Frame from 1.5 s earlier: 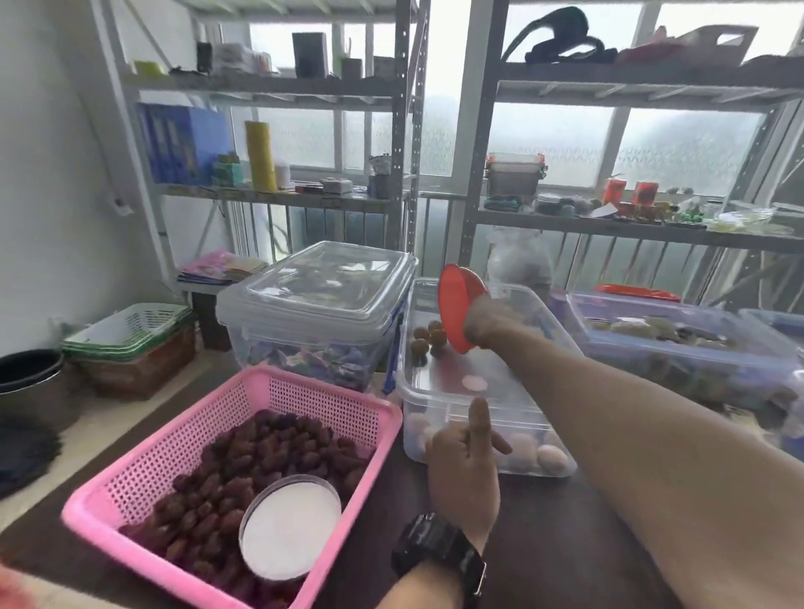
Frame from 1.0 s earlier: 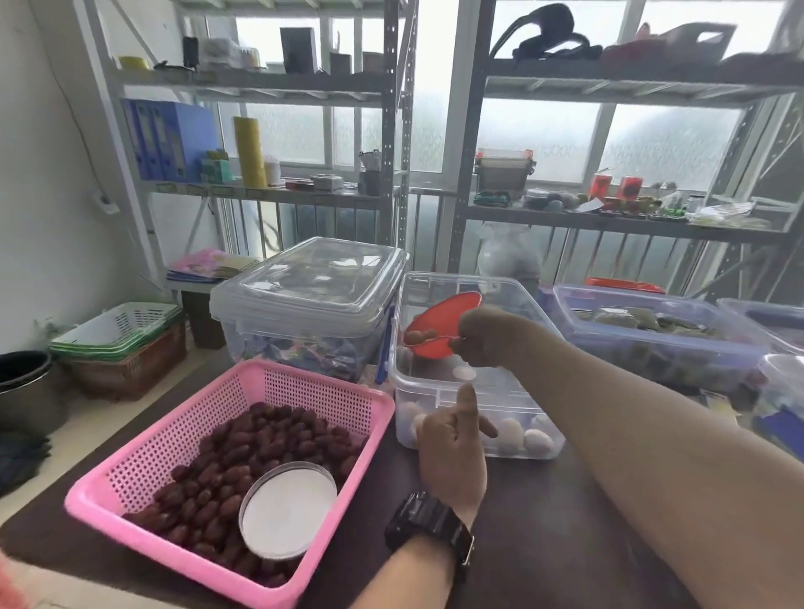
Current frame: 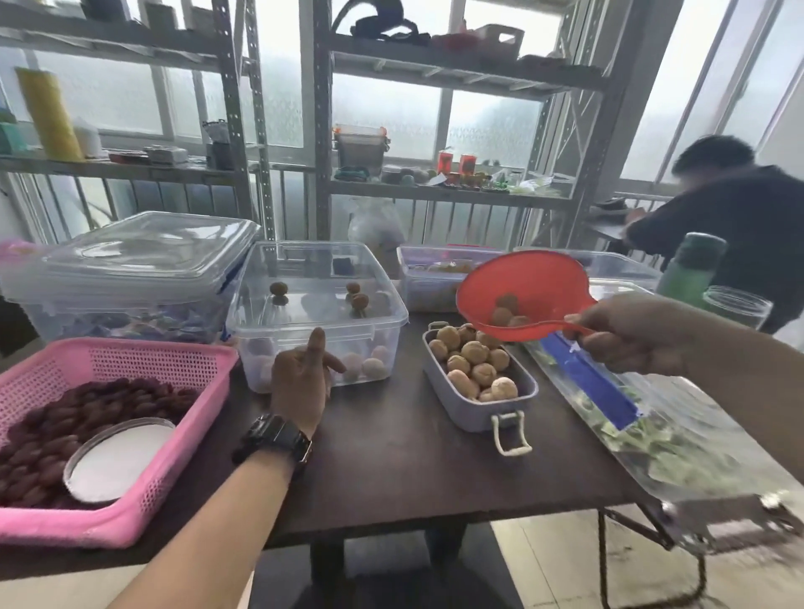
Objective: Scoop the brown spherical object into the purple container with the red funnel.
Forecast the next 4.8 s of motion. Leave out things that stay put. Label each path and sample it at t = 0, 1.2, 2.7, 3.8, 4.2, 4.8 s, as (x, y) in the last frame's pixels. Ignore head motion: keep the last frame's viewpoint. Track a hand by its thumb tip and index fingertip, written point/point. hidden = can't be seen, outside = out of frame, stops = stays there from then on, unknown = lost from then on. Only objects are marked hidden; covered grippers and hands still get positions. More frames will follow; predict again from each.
red plastic funnel: (523, 295) (532, 313) (569, 321) (604, 373) (610, 375) (572, 333)
scoopful of brown walnuts: (507, 311) (511, 357) hidden hidden hidden hidden
right hand: (567, 321)/(573, 334) (576, 342)/(592, 364) (623, 345)/(633, 361) (678, 418)/(687, 432) (673, 425)/(677, 428) (578, 368)/(579, 365)

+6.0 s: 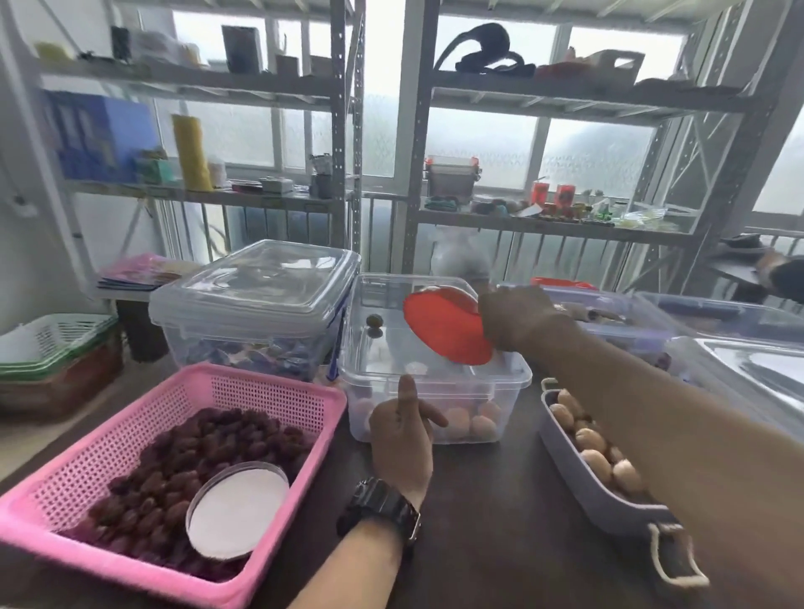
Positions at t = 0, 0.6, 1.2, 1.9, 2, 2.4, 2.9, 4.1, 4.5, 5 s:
red plastic funnel: (448, 324) (438, 369) (433, 344) (565, 314) (604, 330) (677, 374) (687, 373) (680, 357) (686, 348) (630, 310)
scoopful of brown walnuts: hidden hidden (403, 359) (528, 318) (561, 336) (635, 404) (649, 412) (639, 438) stops
right hand: (491, 313)/(485, 305) (493, 348)/(508, 356) (494, 353)/(486, 364) (627, 339)/(620, 352) (672, 356)/(663, 377) (756, 417)/(759, 446) (769, 415)/(795, 465) (757, 392)/(769, 430) (767, 394)/(783, 447) (690, 355)/(695, 401)

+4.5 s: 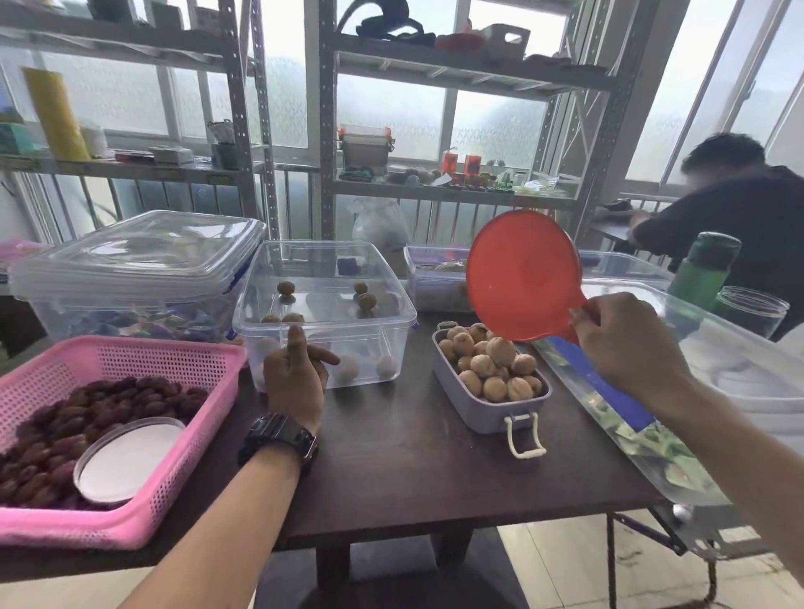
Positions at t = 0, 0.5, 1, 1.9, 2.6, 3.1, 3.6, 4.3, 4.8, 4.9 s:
red plastic funnel: (524, 275) (484, 248) (328, 285) (382, 253) (523, 282) (519, 283) (514, 284) (505, 289) (510, 280) (509, 272)
scoopful of brown walnuts: (283, 319) (283, 319) (283, 319) (354, 262) (511, 313) (503, 316) (500, 318) (485, 335) stops
right hand: (576, 304)/(584, 340) (527, 281)/(529, 315) (362, 288)/(361, 281) (426, 272)/(419, 275) (568, 305)/(570, 328) (568, 304)/(581, 335) (567, 306)/(578, 335) (556, 310)/(581, 339) (563, 299)/(572, 326) (560, 292)/(569, 322)

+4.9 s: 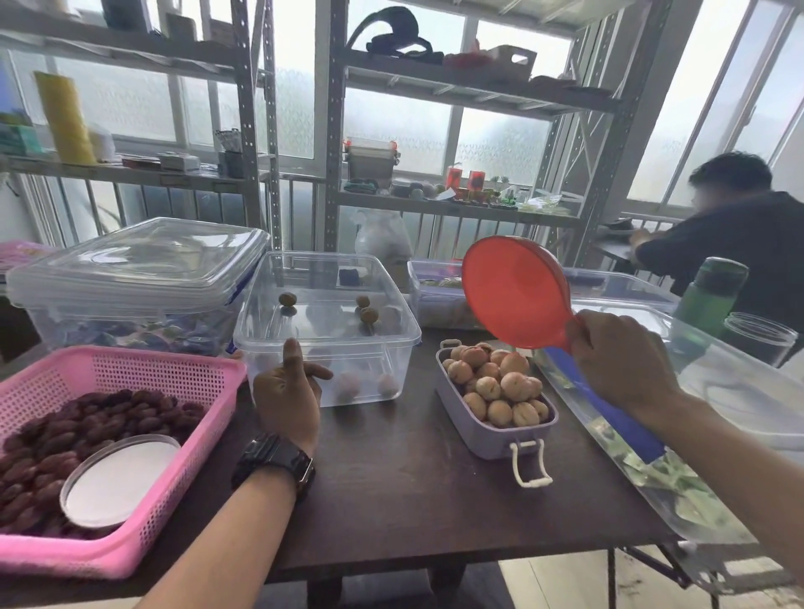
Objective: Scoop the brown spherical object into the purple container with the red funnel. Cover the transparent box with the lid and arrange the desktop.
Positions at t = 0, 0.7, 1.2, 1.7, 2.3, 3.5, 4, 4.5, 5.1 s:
red plastic funnel: (516, 293) (323, 297) (308, 306) (302, 319) hidden (326, 304) stops
transparent box lid: (155, 252) (155, 252) (155, 252) (155, 252) (155, 252) (222, 189) (334, 275) stops
left hand: (287, 339)/(330, 376) (287, 341)/(331, 379) (287, 340)/(333, 378) (288, 340)/(332, 381) (247, 281)/(284, 309) (149, 185)/(112, 201) (276, 301)/(247, 307) (262, 312)/(263, 325) (275, 297)/(258, 321)
right hand: (569, 316)/(578, 346) (367, 300)/(371, 297) (331, 328)/(344, 319) (327, 313)/(347, 311) (282, 279)/(284, 289) (271, 221)/(301, 243) (388, 320)/(392, 324) (375, 315)/(396, 325) (384, 292)/(410, 310)

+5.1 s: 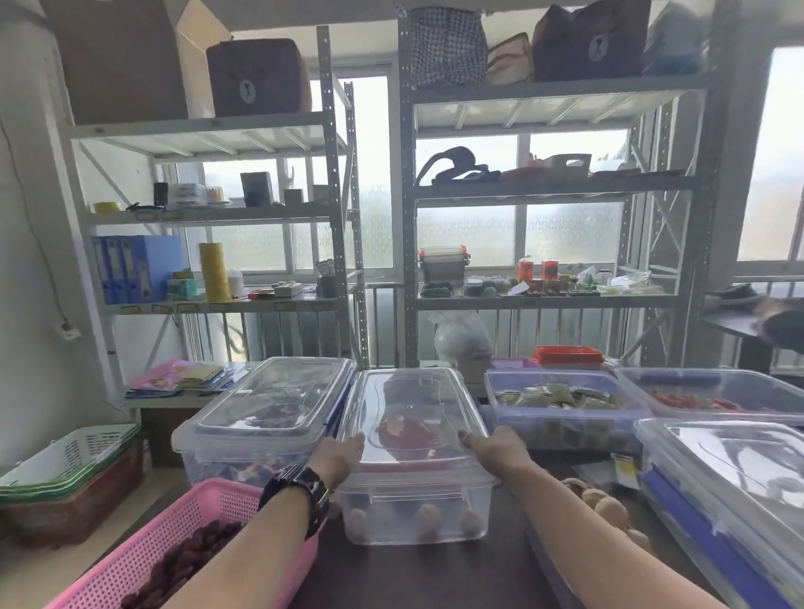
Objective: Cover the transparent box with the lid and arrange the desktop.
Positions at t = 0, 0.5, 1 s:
left hand: (361, 436)/(348, 456) (377, 422)/(324, 438) (386, 426)/(356, 450)
right hand: (459, 428)/(488, 441) (471, 431)/(490, 433) (485, 434)/(501, 435)

